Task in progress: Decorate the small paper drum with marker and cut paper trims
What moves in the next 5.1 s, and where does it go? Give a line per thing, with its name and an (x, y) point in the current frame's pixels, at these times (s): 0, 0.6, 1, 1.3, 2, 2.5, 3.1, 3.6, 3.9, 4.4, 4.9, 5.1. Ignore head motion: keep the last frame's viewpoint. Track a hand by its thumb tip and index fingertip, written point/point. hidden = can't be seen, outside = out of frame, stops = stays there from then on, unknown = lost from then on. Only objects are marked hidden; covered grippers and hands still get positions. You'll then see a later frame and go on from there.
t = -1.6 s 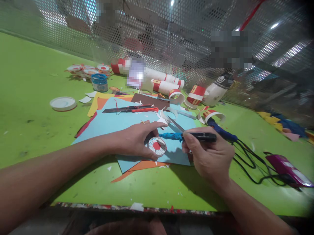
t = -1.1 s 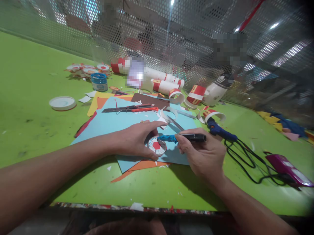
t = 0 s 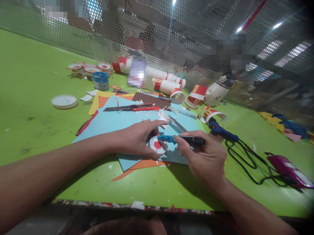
black marker with blue paint-covered tip: (181, 140) (187, 136) (180, 137) (179, 137) (178, 142) (184, 138) (181, 139) (179, 139) (192, 136) (183, 138) stops
right hand: (176, 138)/(181, 140) (185, 133)/(185, 132) (178, 135)/(177, 135) (176, 135)/(176, 135) (172, 141)/(172, 141) (180, 137)/(180, 137) (177, 138)/(177, 138) (175, 138)/(175, 138) (189, 132)/(187, 133) (180, 134)/(179, 136) stops

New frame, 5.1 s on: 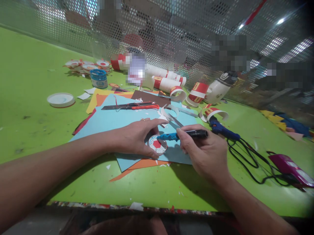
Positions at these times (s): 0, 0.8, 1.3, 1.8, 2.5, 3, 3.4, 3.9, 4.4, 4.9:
black marker with blue paint-covered tip: (182, 136) (195, 135) (182, 138) (180, 138) (180, 136) (185, 135) (182, 135) (182, 134) (199, 133) (205, 132)
right hand: (178, 132)/(179, 135) (195, 130)/(194, 133) (178, 135)/(179, 137) (177, 134)/(177, 136) (177, 133)/(178, 136) (182, 129)/(182, 134) (179, 132)/(179, 135) (178, 128)/(180, 136) (198, 123)/(197, 132) (209, 122)/(204, 126)

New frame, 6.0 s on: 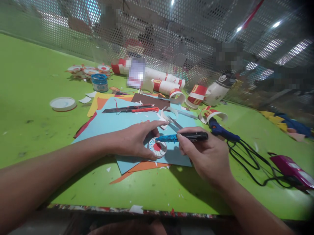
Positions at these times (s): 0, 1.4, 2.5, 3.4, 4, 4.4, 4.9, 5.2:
right hand: (179, 137)/(178, 136) (175, 137)/(176, 136) (178, 137)/(180, 138) (174, 135)/(177, 137) (174, 132)/(182, 142) (181, 132)/(185, 139) (179, 132)/(181, 136) (178, 132)/(180, 137)

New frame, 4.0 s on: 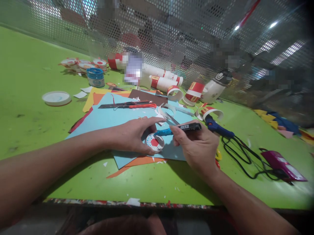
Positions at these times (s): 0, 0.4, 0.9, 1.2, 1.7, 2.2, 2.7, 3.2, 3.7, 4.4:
black marker with blue paint-covered tip: (178, 130) (183, 131) (181, 131) (180, 131) (179, 132) (182, 133) (183, 133) (180, 133) (179, 133) (189, 133)
right hand: (172, 127)/(179, 137) (178, 127)/(182, 135) (176, 127)/(179, 131) (175, 127)/(178, 132) (175, 129)/(177, 132) (177, 129)/(181, 135) (178, 128)/(181, 135) (175, 129)/(179, 135) (173, 129)/(178, 136) (187, 125)/(188, 135)

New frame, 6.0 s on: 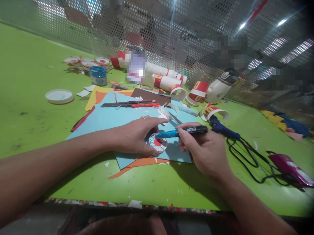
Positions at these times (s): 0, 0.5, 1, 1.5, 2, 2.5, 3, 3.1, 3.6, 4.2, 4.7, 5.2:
black marker with blue paint-covered tip: (182, 133) (186, 131) (183, 131) (182, 132) (182, 131) (186, 132) (184, 131) (184, 131) (183, 131) (192, 132) (183, 132) (183, 132)
right hand: (179, 131)/(177, 132) (183, 127)/(182, 131) (181, 129)/(180, 132) (179, 129)/(180, 132) (179, 126)/(181, 140) (182, 127)/(182, 134) (180, 128)/(182, 135) (180, 127)/(182, 135) (180, 126)/(183, 139) (189, 126)/(189, 132) (181, 128)/(182, 133) (179, 127)/(179, 133)

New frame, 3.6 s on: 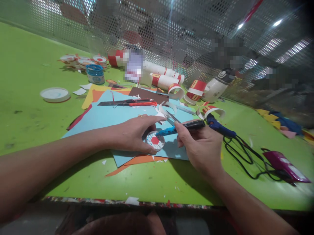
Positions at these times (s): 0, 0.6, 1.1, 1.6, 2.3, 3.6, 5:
black marker with blue paint-covered tip: (180, 129) (188, 129) (180, 130) (180, 130) (179, 128) (180, 131) (206, 121)
right hand: (177, 124)/(180, 136) (185, 124)/(185, 129) (178, 125)/(178, 130) (176, 125)/(176, 131) (176, 122)/(179, 136) (173, 127)/(176, 132) (209, 113)/(207, 119)

